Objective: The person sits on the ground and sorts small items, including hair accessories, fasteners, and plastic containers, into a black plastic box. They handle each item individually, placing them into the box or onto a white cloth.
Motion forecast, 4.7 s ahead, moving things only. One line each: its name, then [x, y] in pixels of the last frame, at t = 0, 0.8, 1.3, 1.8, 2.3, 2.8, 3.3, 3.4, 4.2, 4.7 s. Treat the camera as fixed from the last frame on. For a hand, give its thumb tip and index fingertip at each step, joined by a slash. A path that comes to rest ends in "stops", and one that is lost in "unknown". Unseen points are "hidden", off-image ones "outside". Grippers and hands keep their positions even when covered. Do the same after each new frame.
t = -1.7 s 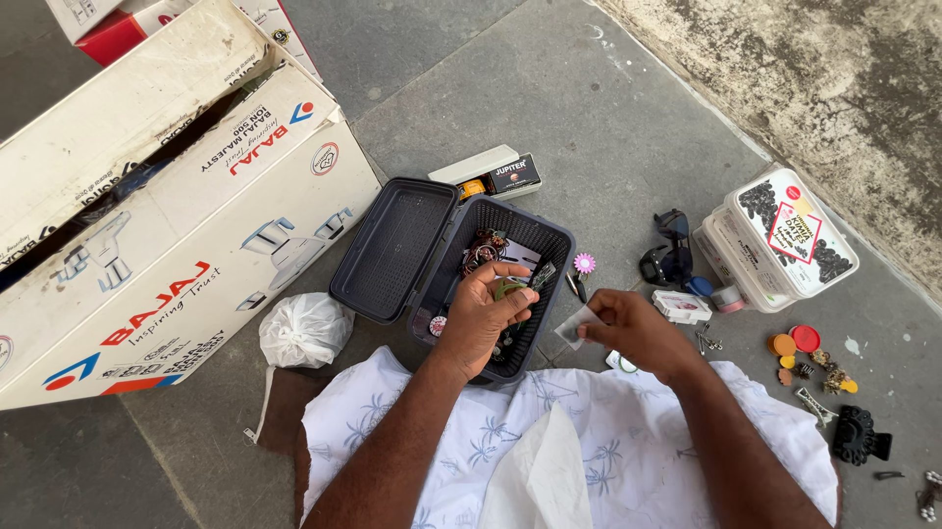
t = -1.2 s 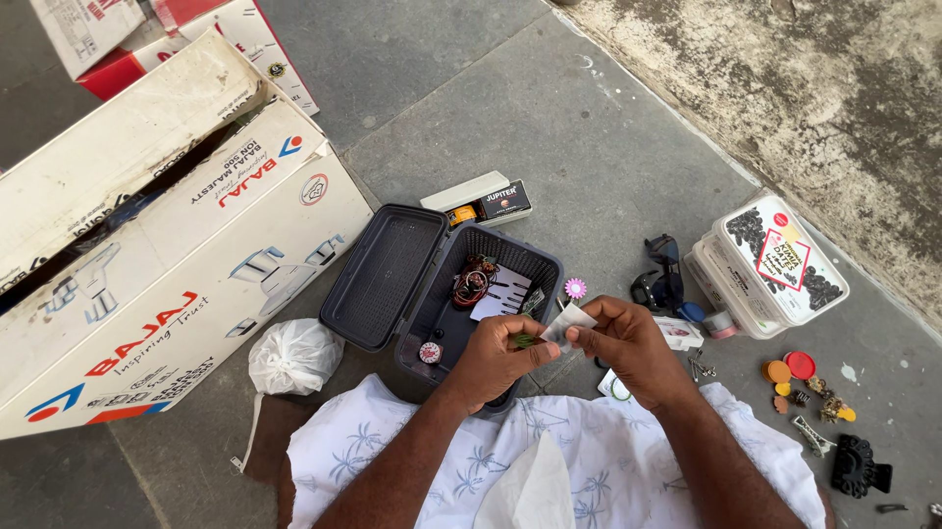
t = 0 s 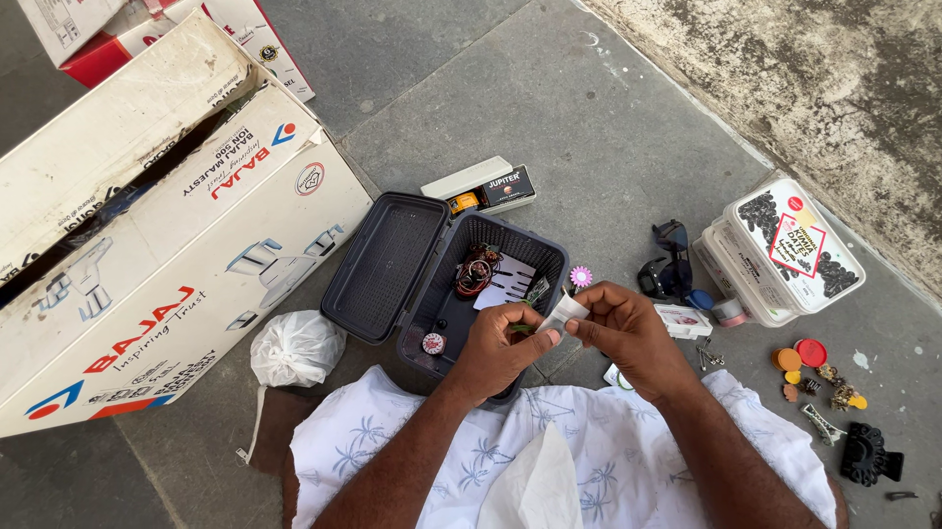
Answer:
small clear plastic pouch: [562, 316] [545, 321] [546, 324] [549, 326] [546, 325] [550, 325] [554, 331] stops
right hand: [571, 325]/[567, 315] [555, 338]/[554, 313] [561, 331]/[557, 323] [564, 324]/[561, 326] [554, 337]/[552, 325] [559, 334]/[557, 327] [563, 329]/[558, 333] [565, 327]/[559, 332] [566, 319]/[560, 328] [569, 316]/[563, 327]

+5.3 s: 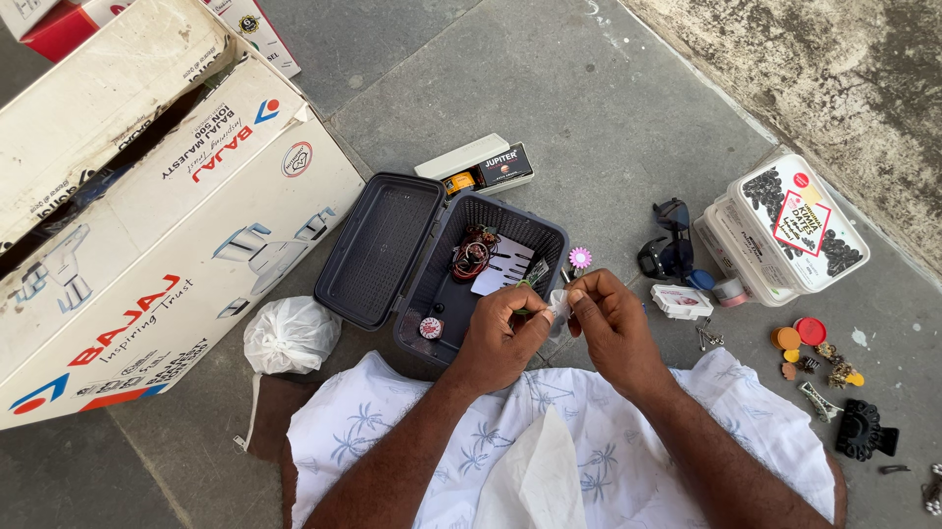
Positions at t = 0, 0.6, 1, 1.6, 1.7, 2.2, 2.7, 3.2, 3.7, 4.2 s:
small clear plastic pouch: [559, 307] [547, 298] [548, 299] [555, 300] [555, 301] [559, 299] [556, 302] [553, 308] [546, 296] [531, 302]
left hand: [547, 316]/[543, 327] [542, 308]/[541, 313] [553, 310]/[541, 319] [551, 309]/[542, 318] [551, 309]/[543, 316] [553, 310]/[544, 318] [551, 312]/[541, 318] [544, 308]/[542, 305] [533, 304]/[535, 292] [540, 310]/[537, 300]
right hand: [574, 293]/[567, 302] [554, 312]/[554, 307] [559, 309]/[556, 308] [565, 296]/[563, 303] [565, 296]/[561, 303] [570, 295]/[568, 298] [574, 293]/[578, 295] [573, 297]/[574, 295] [579, 299]/[577, 297] [550, 319]/[558, 279]

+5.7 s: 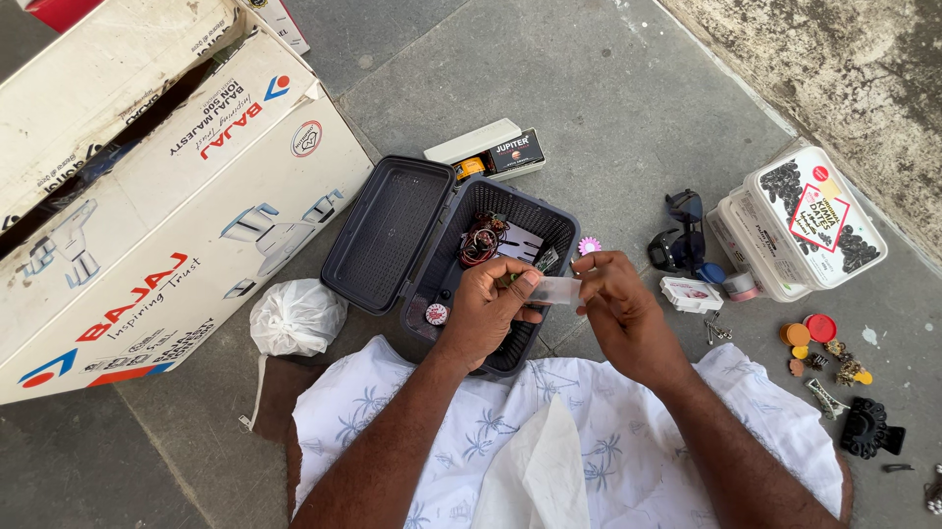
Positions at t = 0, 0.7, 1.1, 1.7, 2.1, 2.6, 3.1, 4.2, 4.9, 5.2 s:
small clear plastic pouch: [555, 291] [555, 286] [555, 327] [575, 488] [583, 509] outside outside [584, 517] [557, 493] [551, 483]
bunch of green hair ties: hidden hidden [522, 330] [543, 483] [557, 518] outside outside [526, 524] [520, 495] [514, 481]
left hand: [534, 275]/[543, 280] [528, 279]/[539, 282] [512, 306]/[528, 315] [539, 447]/[556, 443] [548, 483]/[567, 476] outside outside/[602, 520] [573, 512]/[554, 485] [528, 460]/[527, 452] [522, 451]/[521, 442]
right hand: [589, 301]/[580, 297] [564, 306]/[564, 287] [575, 343]/[571, 338] outside/[584, 517] outside [674, 509]/[635, 515] [653, 488]/[613, 490] [575, 515]/[569, 511] [615, 523]/[615, 525] outside

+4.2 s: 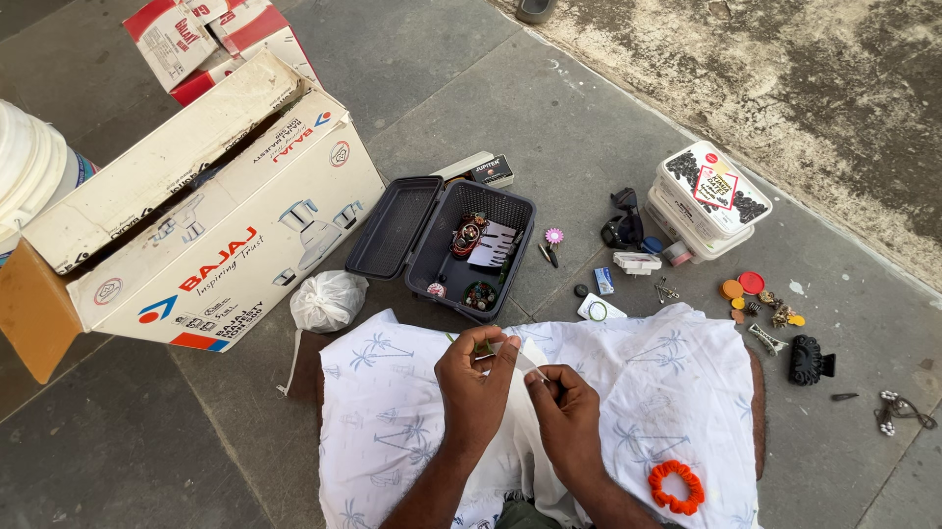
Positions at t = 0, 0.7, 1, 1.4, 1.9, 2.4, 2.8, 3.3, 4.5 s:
small clear plastic pouch: [530, 366] [514, 359] [511, 356] [509, 365] [518, 376] [532, 380] [528, 383] [524, 380] [517, 384]
bunch of green hair ties: [484, 356] [487, 362] [484, 357] [470, 351] [478, 353] [506, 350] [506, 352] [499, 353] [492, 355]
bunch of small black studs: hidden hidden [521, 434] [556, 409] hidden hidden hidden [575, 365] [563, 357]
left hand: [513, 340]/[503, 333] [490, 332]/[491, 333] [487, 330]/[489, 332] [496, 333]/[493, 340] [505, 340]/[505, 346] [538, 411]/[521, 350] [530, 401]/[528, 364] stops
right hand: [529, 378]/[527, 382] [554, 371]/[556, 379] [534, 410]/[510, 408] [547, 378]/[546, 377] [536, 377]/[535, 384] [549, 375]/[551, 388] [548, 374]/[552, 386] [608, 333]/[576, 340] [608, 334]/[567, 326]

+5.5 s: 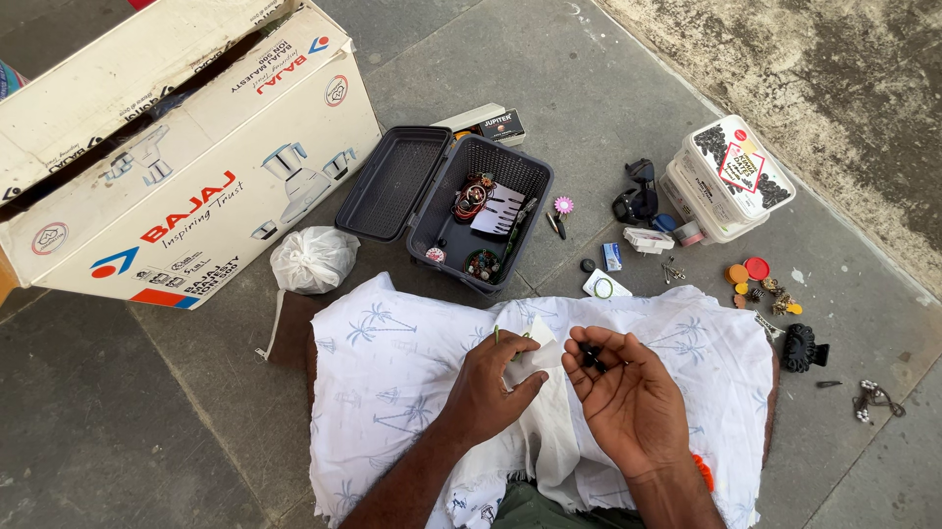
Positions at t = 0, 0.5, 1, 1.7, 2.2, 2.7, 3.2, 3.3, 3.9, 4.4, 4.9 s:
small clear plastic pouch: [527, 367] [529, 363] [529, 364] [520, 351] [519, 347] [519, 347] [518, 343] [520, 342] [532, 353] [531, 353] [531, 362]
bunch of green hair ties: [506, 336] [509, 334] [508, 335] [491, 325] [489, 325] [487, 327] [484, 327] [485, 327] [500, 352] [496, 348] [500, 342]
bunch of small black studs: [590, 356] [584, 340] [577, 343] [531, 342] [509, 348] [505, 351] [503, 351] [503, 353] [522, 373] [521, 375] [529, 376]
left hand: [543, 379]/[535, 348] [546, 381]/[538, 345] [547, 379]/[542, 343] [530, 365]/[521, 334] [528, 369]/[520, 332] [532, 368]/[521, 331] [531, 365]/[517, 329] [532, 361]/[517, 324] [526, 354]/[530, 345] stops
right hand: [630, 336]/[591, 333] [629, 326]/[588, 314] [620, 335]/[579, 313] [649, 305]/[635, 297] [564, 364]/[561, 360] [567, 347]/[568, 336] [550, 345]/[555, 323] [535, 359]/[539, 336] [543, 351]/[536, 350] [547, 352]/[537, 346] [549, 357]/[543, 347]

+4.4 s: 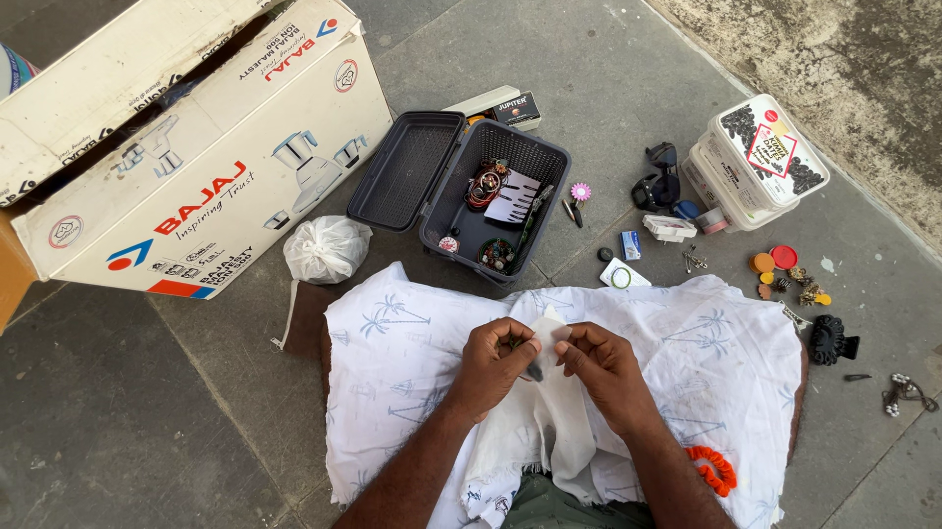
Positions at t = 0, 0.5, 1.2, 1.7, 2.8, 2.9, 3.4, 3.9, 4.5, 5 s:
bunch of green hair ties: [509, 344] [514, 338] [513, 324] [511, 322] [508, 333] [508, 334] [511, 342] stops
bunch of small black studs: [534, 372] [543, 373] [543, 375] [542, 373] [543, 362] [543, 362] [544, 362] [546, 363] [549, 355] hidden
left hand: [536, 344]/[538, 345] [533, 349]/[537, 339] [529, 351]/[539, 350] [543, 352]/[538, 346] [532, 343]/[531, 327] [528, 338]/[530, 327] [544, 348]/[539, 356] stops

